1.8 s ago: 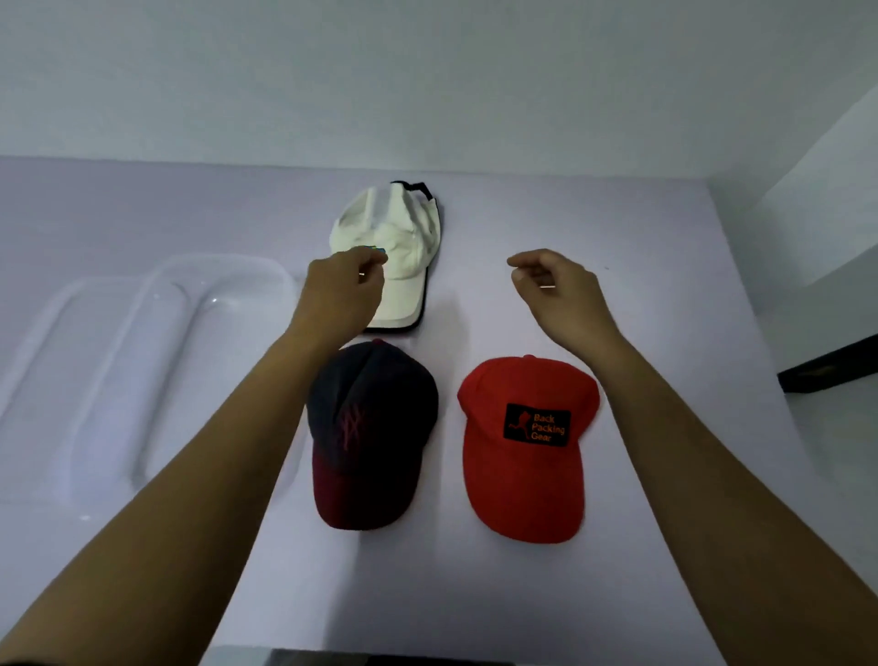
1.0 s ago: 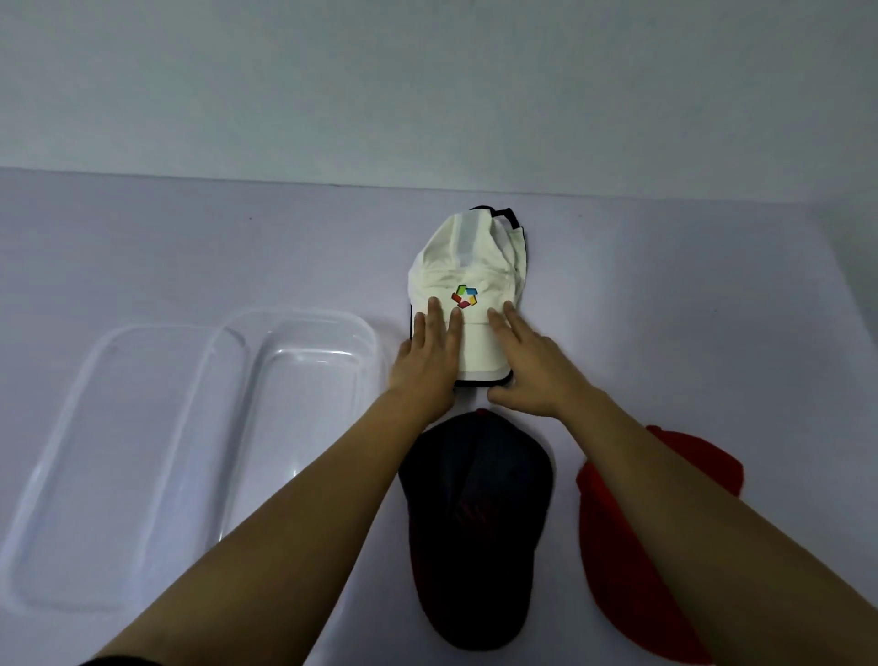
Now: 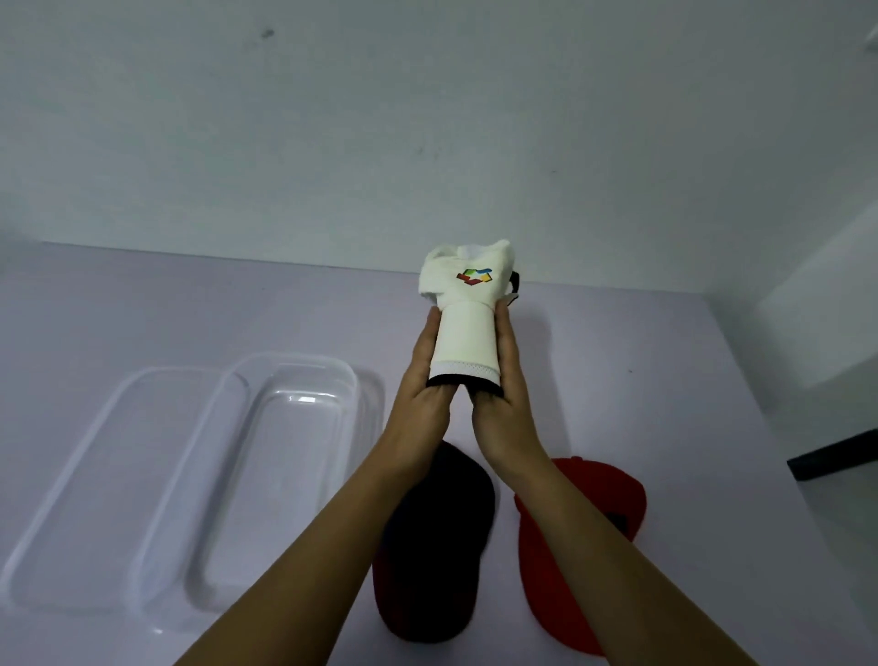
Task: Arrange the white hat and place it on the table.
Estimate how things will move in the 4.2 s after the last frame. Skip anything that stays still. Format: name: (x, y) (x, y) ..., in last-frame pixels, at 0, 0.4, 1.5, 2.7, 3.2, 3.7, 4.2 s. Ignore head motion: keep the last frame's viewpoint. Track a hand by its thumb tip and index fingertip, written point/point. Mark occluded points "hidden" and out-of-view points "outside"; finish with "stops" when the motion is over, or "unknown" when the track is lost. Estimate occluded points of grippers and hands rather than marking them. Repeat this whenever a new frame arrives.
white cap with colorful star logo: (468, 305) (431, 317) (445, 352) (437, 421) (435, 376) (456, 353) (452, 362)
left hand: (467, 354)/(445, 301) (453, 383)/(392, 304) (393, 282)/(413, 276) (434, 312)/(433, 342) (417, 278)/(426, 311) (417, 365)/(437, 371) (437, 370)/(428, 363)
right hand: (460, 367)/(488, 310) (442, 382)/(461, 301) (449, 438)/(438, 381) (474, 311)/(467, 345) (477, 382)/(432, 367) (487, 359)/(474, 344) (455, 383)/(472, 358)

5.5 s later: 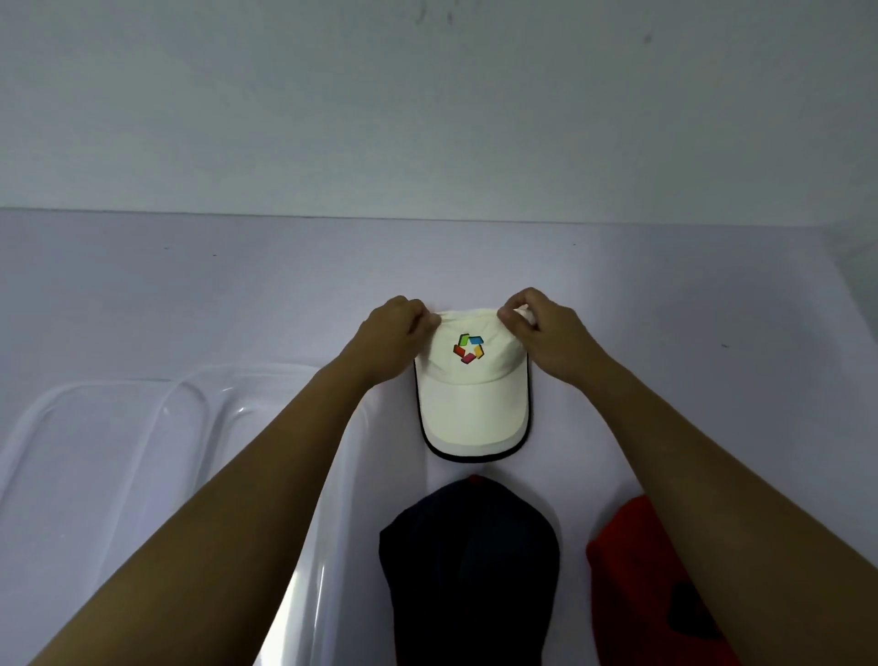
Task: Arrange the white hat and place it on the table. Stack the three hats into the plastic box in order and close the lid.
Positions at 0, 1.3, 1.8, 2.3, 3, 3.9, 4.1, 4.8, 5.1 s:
white cap with colorful star logo: (472, 379) (471, 376) (475, 368) (468, 361) stops
navy cap with maroon brim: (471, 584) (471, 584) (471, 584) (471, 584) (466, 595) outside outside (239, 595) (209, 583)
left hand: (436, 311)/(431, 326) (426, 305)/(437, 310) (453, 372)/(441, 349) (452, 551)/(406, 477) (464, 643)/(404, 548) outside outside (65, 639)/(76, 558) (73, 637)/(88, 561)
right hand: (504, 308)/(505, 315) (521, 307)/(511, 312) (477, 386)/(502, 346) (524, 564)/(545, 516) (498, 615)/(506, 567) outside outside/(544, 665) (255, 581)/(243, 563) (214, 557)/(207, 542)

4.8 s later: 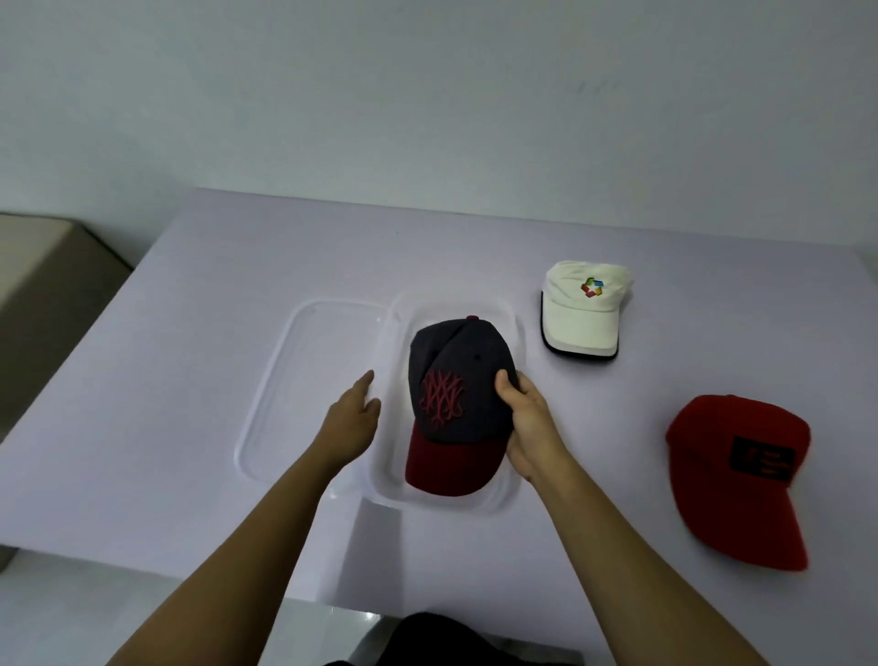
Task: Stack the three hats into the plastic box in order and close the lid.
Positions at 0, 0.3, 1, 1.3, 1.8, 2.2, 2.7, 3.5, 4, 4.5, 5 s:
navy cap with maroon brim: (458, 405) (432, 405) (436, 414) (440, 428) (442, 426) (443, 436) stops
red cap with black patch: (741, 474) (741, 474) (741, 474) (741, 474) (741, 474) (741, 474) (741, 474) (727, 480) (748, 454) (551, 262) (410, 220)
left hand: (377, 401)/(370, 369) (369, 410)/(366, 379) (372, 409)/(368, 379) (398, 374)/(403, 340) (418, 356)/(419, 339) (405, 364)/(414, 373) (532, 320)/(537, 304) (757, 455)/(746, 435) (778, 432)/(767, 406) (574, 212)/(574, 200) (391, 186)/(408, 165)
right hand: (494, 372)/(484, 366) (456, 371)/(448, 366) (485, 381)/(474, 386) (486, 404)/(480, 393) (488, 364)/(489, 381) (498, 371)/(501, 379) (650, 377)/(642, 375) (771, 499)/(793, 456) (791, 488)/(836, 414) (602, 321)/(679, 259) (426, 389)/(467, 344)

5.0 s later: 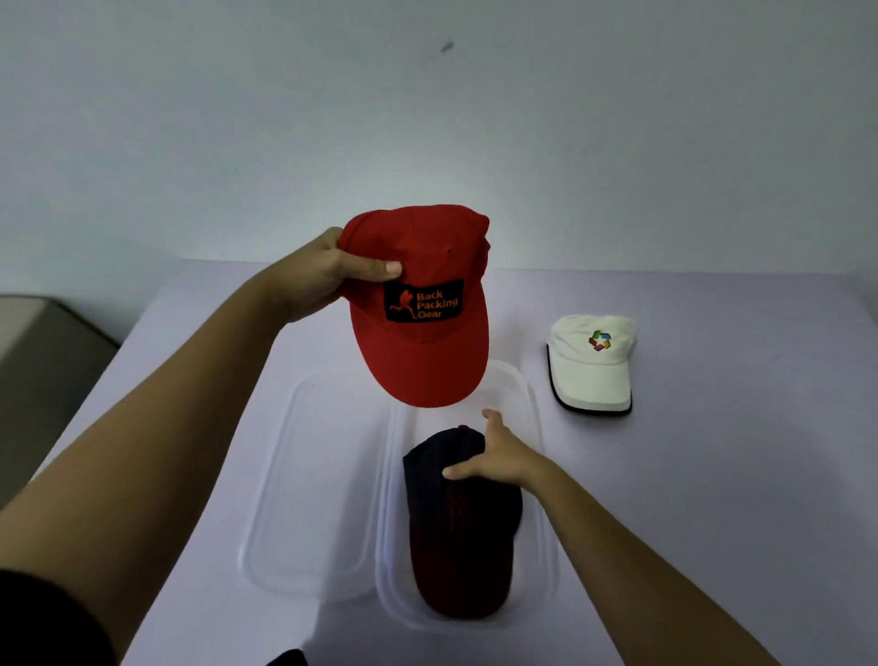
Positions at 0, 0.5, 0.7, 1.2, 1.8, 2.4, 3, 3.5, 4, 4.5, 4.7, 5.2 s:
white cap with colorful star logo: (593, 361) (593, 361) (593, 361) (593, 361) (593, 361) (593, 361) (593, 361) (598, 366) (596, 327) (466, 289) (452, 304) (469, 374)
navy cap with maroon brim: (462, 522) (454, 525) (447, 535) (461, 523) (463, 522) (469, 522) (469, 531) (469, 531) (469, 531) (469, 531) (466, 523) (454, 537)
red cap with black patch: (418, 302) (450, 356) (460, 417) (463, 431) (463, 423) (478, 417) (503, 432) (503, 432) (503, 432) (503, 432) (445, 416) (442, 442)
left hand: (403, 280)/(416, 252) (434, 332)/(448, 318) (451, 396)/(461, 391) (447, 438)/(457, 450) (439, 412)/(434, 392) (453, 400)/(454, 384) (565, 319)/(545, 306) (592, 324)/(578, 331) (586, 302)/(572, 291) (457, 271)/(436, 238) (437, 290)/(411, 258) (461, 379)/(437, 346)
right hand: (446, 474)/(481, 414) (456, 502)/(450, 481) (451, 521)/(446, 499) (473, 476)/(476, 453) (472, 454)/(501, 418) (495, 442)/(501, 401) (617, 392)/(653, 396) (615, 386)/(629, 392) (616, 342)/(605, 322) (458, 413)/(498, 382) (440, 454)/(484, 400) (438, 509)/(461, 413)

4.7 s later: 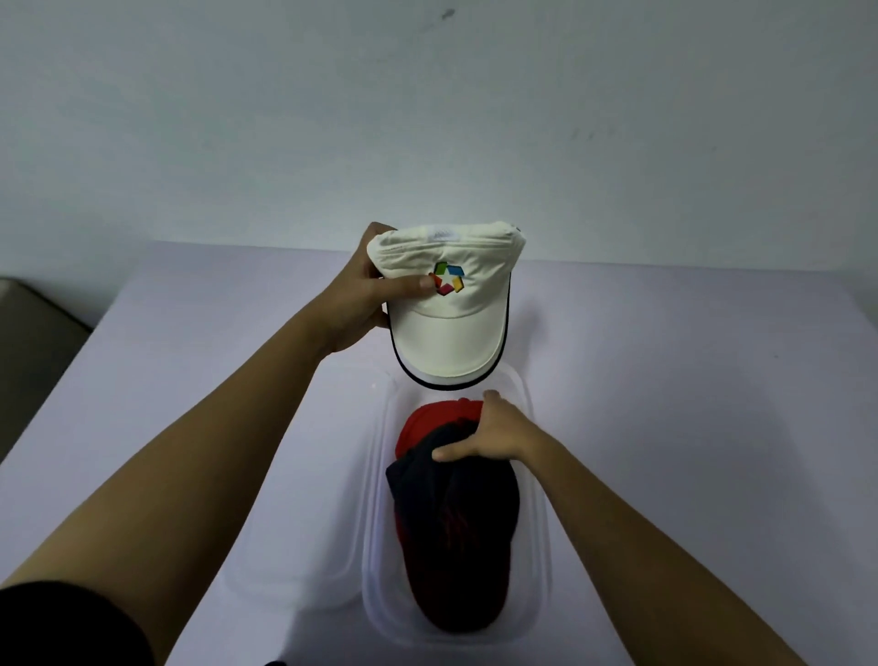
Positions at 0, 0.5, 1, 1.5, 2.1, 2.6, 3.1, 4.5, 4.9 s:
white cap with colorful star logo: (447, 302) (463, 375) (456, 395) (458, 389) (449, 385) (458, 383) stops
navy cap with maroon brim: (456, 525) (444, 543) (455, 521) stops
red cap with black patch: (436, 416) (435, 452) (454, 419) stops
clear plastic lid: (305, 488) (305, 488) (305, 488) (305, 488) (305, 488) (305, 488) (305, 488) (457, 454) (458, 480)
left hand: (431, 287)/(404, 251) (455, 381)/(430, 345) (444, 408)/(425, 386) (441, 397)/(417, 389) (429, 382)/(412, 382) (417, 414)/(416, 393) (439, 448)/(422, 409) (371, 460)/(363, 447) (398, 478)/(380, 440)
right hand: (431, 458)/(477, 399) (429, 523)/(454, 417) (509, 397)/(497, 364) (493, 385)/(489, 377) (473, 391)/(486, 397) (485, 411)/(485, 387) (476, 461)/(497, 426) (519, 468)/(545, 435) (518, 481)/(543, 453)

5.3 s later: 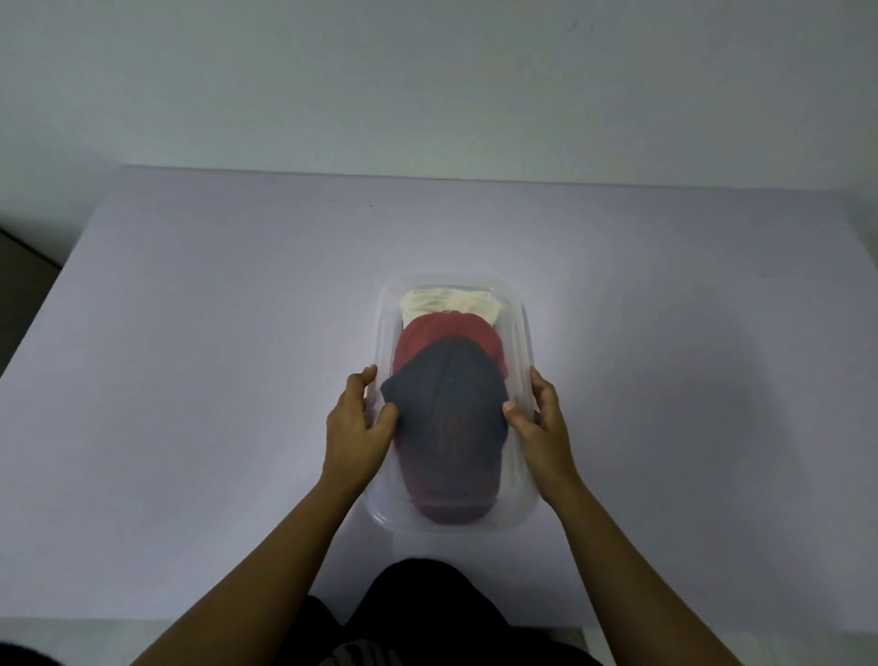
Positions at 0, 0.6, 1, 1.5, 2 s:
white cap with colorful star logo: (451, 302) (451, 302) (451, 302) (494, 173) (506, 153)
navy cap with maroon brim: (449, 427) (449, 427) (449, 427) (490, 270) (504, 243)
red cap with black patch: (449, 328) (449, 328) (449, 328) (494, 187) (507, 167)
clear plastic box: (450, 409) (450, 409) (453, 396) (490, 264) (502, 238)
clear plastic lid: (450, 402) (451, 398) (453, 386) (491, 248) (504, 221)
left hand: (395, 396)/(374, 364) (396, 393)/(373, 358) (405, 422)/(373, 408) (450, 273)/(424, 276) (465, 246)/(437, 250)
right hand: (507, 394)/(529, 366) (521, 385)/(542, 367) (502, 431)/(531, 405) (535, 283)/(556, 278) (544, 253)/(565, 251)

